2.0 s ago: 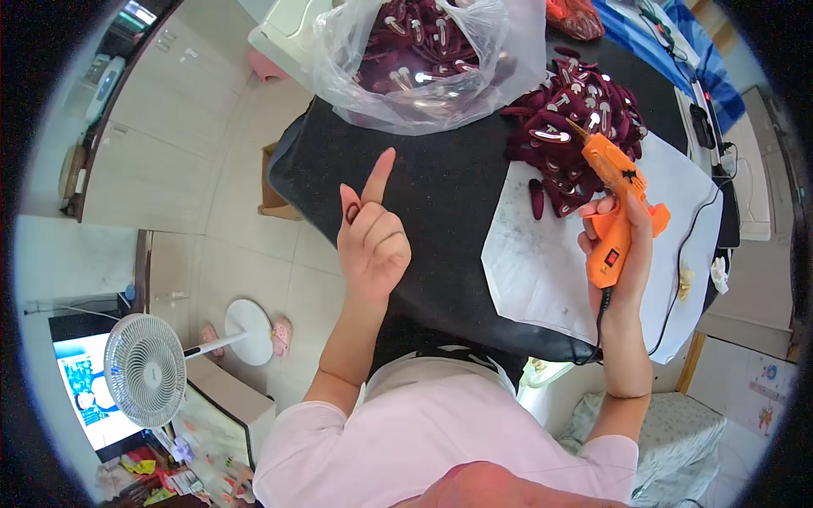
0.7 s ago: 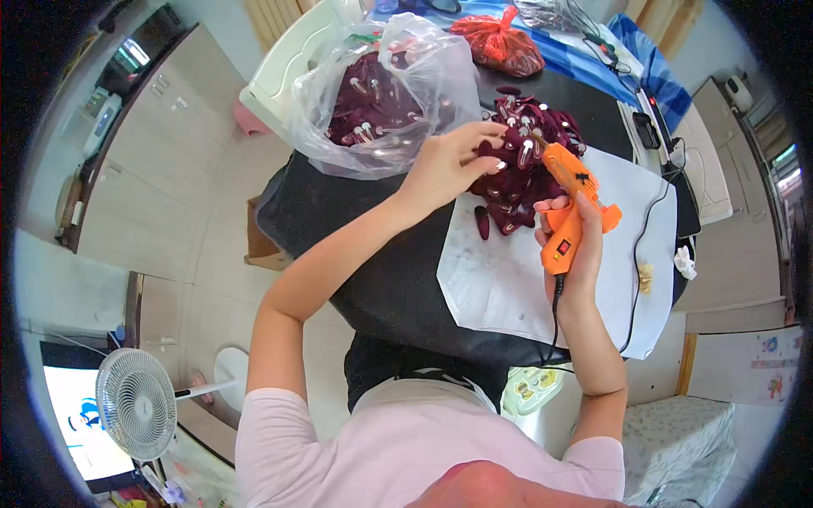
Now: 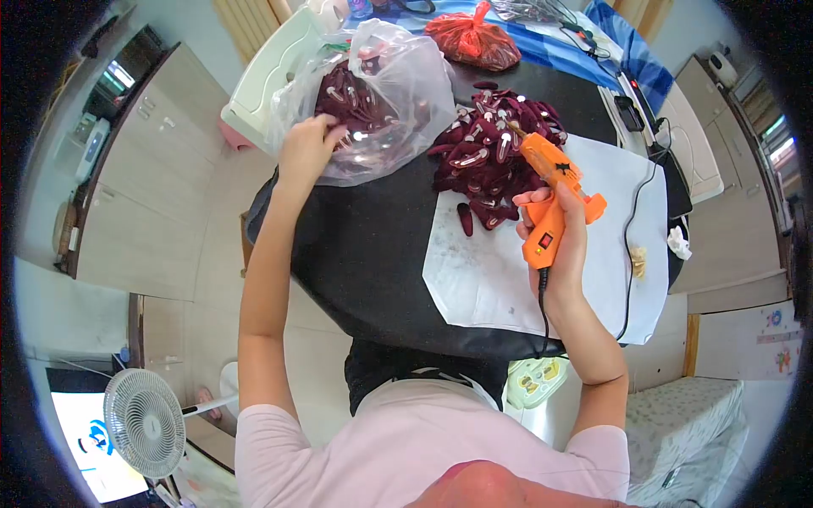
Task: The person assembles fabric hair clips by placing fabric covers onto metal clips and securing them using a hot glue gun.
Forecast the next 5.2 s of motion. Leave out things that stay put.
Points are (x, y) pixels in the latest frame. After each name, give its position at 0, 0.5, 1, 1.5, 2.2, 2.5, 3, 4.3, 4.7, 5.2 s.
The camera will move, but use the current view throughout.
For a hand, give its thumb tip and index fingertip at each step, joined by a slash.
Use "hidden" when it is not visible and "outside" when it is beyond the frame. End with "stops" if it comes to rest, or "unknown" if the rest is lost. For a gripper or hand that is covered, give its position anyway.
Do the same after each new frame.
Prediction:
orange hot glue gun: (556, 178) (550, 175) (503, 189) (483, 204) (478, 202) (479, 203) (478, 212) (463, 248) stops
maroon fabric hair clip: (333, 130) (353, 147) (375, 210) (379, 222) (372, 223) (384, 222) (381, 225) stops
left hand: (345, 133)/(337, 129) (360, 150)/(355, 144) (370, 204)/(386, 189) (379, 218)/(375, 207) (363, 210)/(380, 208) (378, 218)/(383, 216) (386, 232)/(381, 221) (385, 239)/(374, 238) stops
right hand: (568, 186)/(542, 196) (560, 188)/(534, 198) (514, 201)/(495, 214) (487, 220)/(470, 218) (487, 216)/(474, 236) (487, 218)/(474, 238) (483, 237)/(465, 232) (462, 279)/(461, 278) stops

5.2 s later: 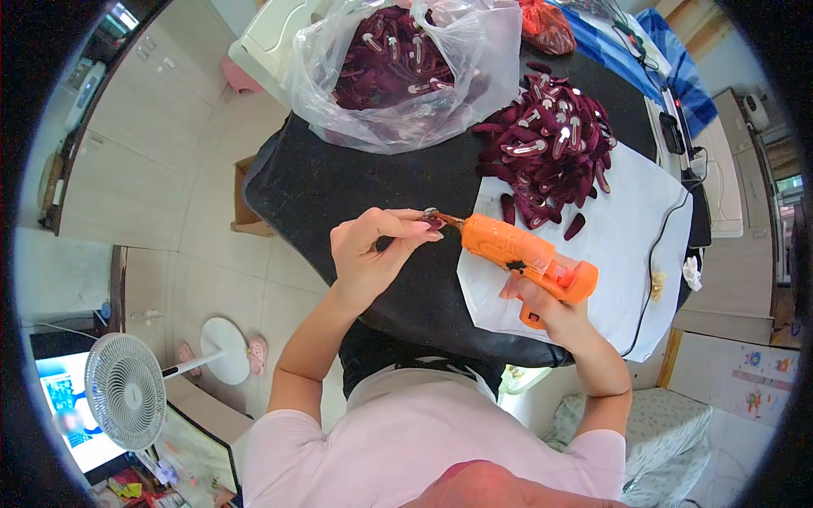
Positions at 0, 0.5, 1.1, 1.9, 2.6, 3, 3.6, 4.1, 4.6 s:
orange hot glue gun: (521, 255) (521, 255) (521, 255) (537, 233) (604, 195) (597, 195) (587, 195) (580, 196) (578, 197)
maroon fabric hair clip: (428, 220) (427, 219) (429, 221) (422, 218) (414, 219) (398, 221) (383, 216) (355, 210) (332, 205)
left hand: (429, 231)/(416, 227) (425, 232)/(413, 225) (428, 231)/(418, 227) (419, 224)/(409, 223) (409, 214)/(414, 204) (373, 206)/(406, 224) (374, 205)/(384, 224) (363, 205)/(397, 181) (313, 169)/(372, 134)
right hand: (516, 289)/(515, 287) (518, 292)/(516, 291) (517, 290)/(513, 286) (535, 264)/(531, 250) (612, 216)/(585, 225) (606, 218)/(578, 231) (598, 216)/(570, 229) (591, 218)/(565, 233) (587, 218)/(561, 230)

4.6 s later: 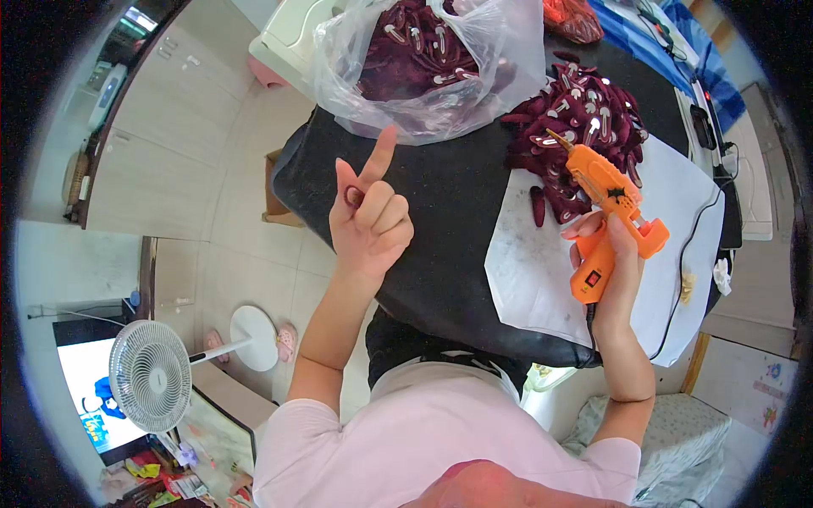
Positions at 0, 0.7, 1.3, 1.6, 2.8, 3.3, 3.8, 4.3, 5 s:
orange hot glue gun: (607, 190) (602, 193) (603, 207) (591, 229) (577, 215) (578, 215) (567, 223) stops
maroon fabric hair clip: (354, 197) (350, 218) (466, 252) (511, 267) (520, 251) stops
left hand: (336, 161)/(394, 126) (323, 185)/(378, 143) (430, 171)/(497, 179) (508, 211)/(550, 256) (521, 246)/(524, 241) (521, 251)/(526, 242) (522, 251)/(533, 236) stops
right hand: (616, 214)/(590, 225) (612, 218)/(586, 232) (568, 246)/(573, 226) (546, 278)/(563, 246) (539, 253)/(559, 215) (542, 250)/(559, 219) (541, 252)/(557, 231) stops

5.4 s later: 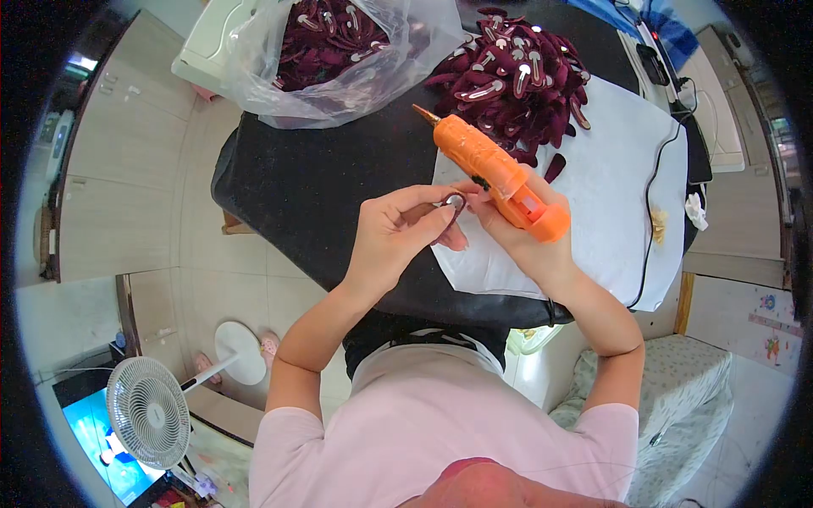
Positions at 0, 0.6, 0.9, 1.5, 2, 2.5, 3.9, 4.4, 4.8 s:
orange hot glue gun: (497, 173) (497, 172) (499, 170) (499, 172) (499, 171) (498, 170) (513, 148) (503, 154) (501, 154)
right hand: (474, 202)/(490, 187) (471, 207)/(490, 187) (470, 208)/(486, 188) (471, 209)/(486, 189) (471, 207)/(485, 187) (470, 207)/(483, 187) (480, 192)/(488, 172) (473, 197)/(473, 169) (471, 201)/(471, 173)

